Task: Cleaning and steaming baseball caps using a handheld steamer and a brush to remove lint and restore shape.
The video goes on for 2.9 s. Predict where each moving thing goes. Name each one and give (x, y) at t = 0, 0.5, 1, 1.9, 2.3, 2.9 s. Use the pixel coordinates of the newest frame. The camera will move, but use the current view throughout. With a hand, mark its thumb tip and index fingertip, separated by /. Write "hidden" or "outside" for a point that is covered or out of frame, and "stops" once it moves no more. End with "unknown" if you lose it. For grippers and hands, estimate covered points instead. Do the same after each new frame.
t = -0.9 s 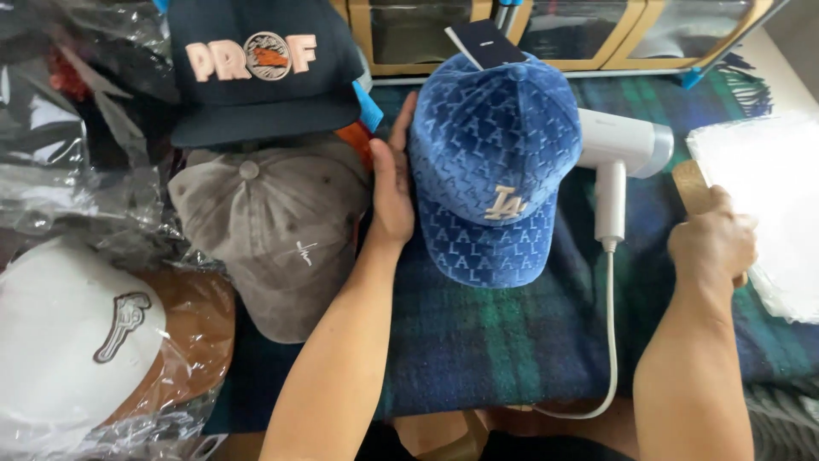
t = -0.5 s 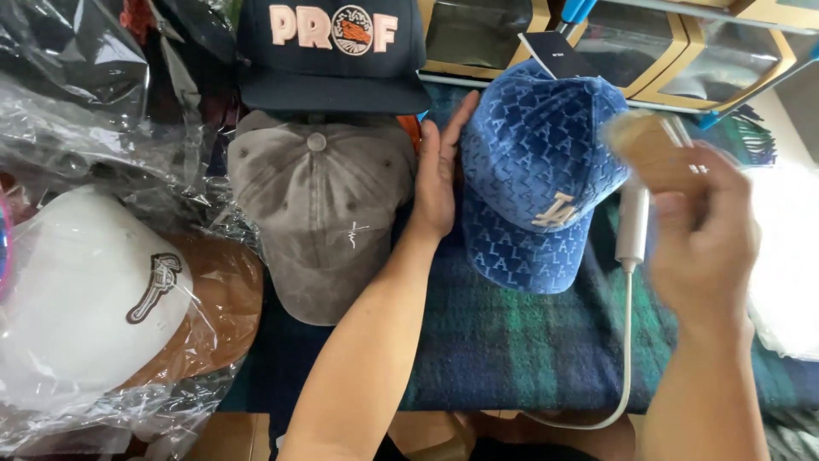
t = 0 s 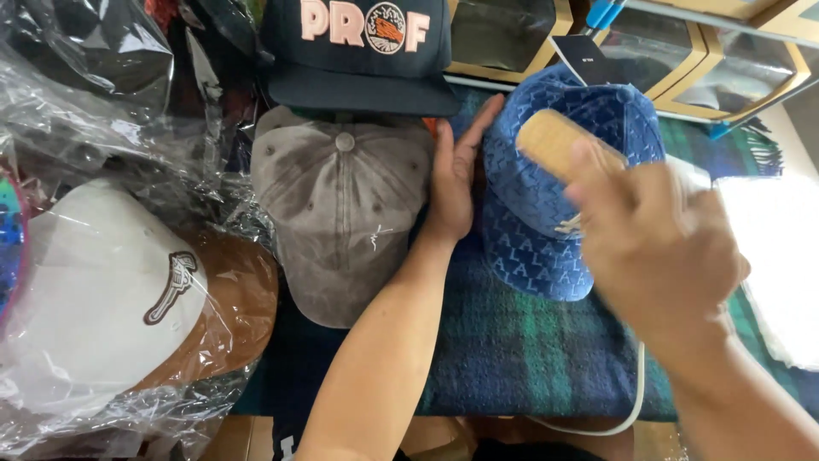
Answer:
wooden bristle brush: (566, 149) (645, 90) (550, 136) (595, 114) (656, 123) (667, 165)
left hand: (441, 122)/(500, 99) (430, 121)/(500, 97) (436, 123)/(508, 99) (447, 131)/(513, 107) (534, 155)/(528, 98) (580, 176)/(536, 96)
right hand: (573, 181)/(595, 155) (687, 111)/(678, 78) (586, 168)/(622, 137) (647, 143)/(606, 101) (697, 141)/(687, 107) (692, 177)/(675, 167)

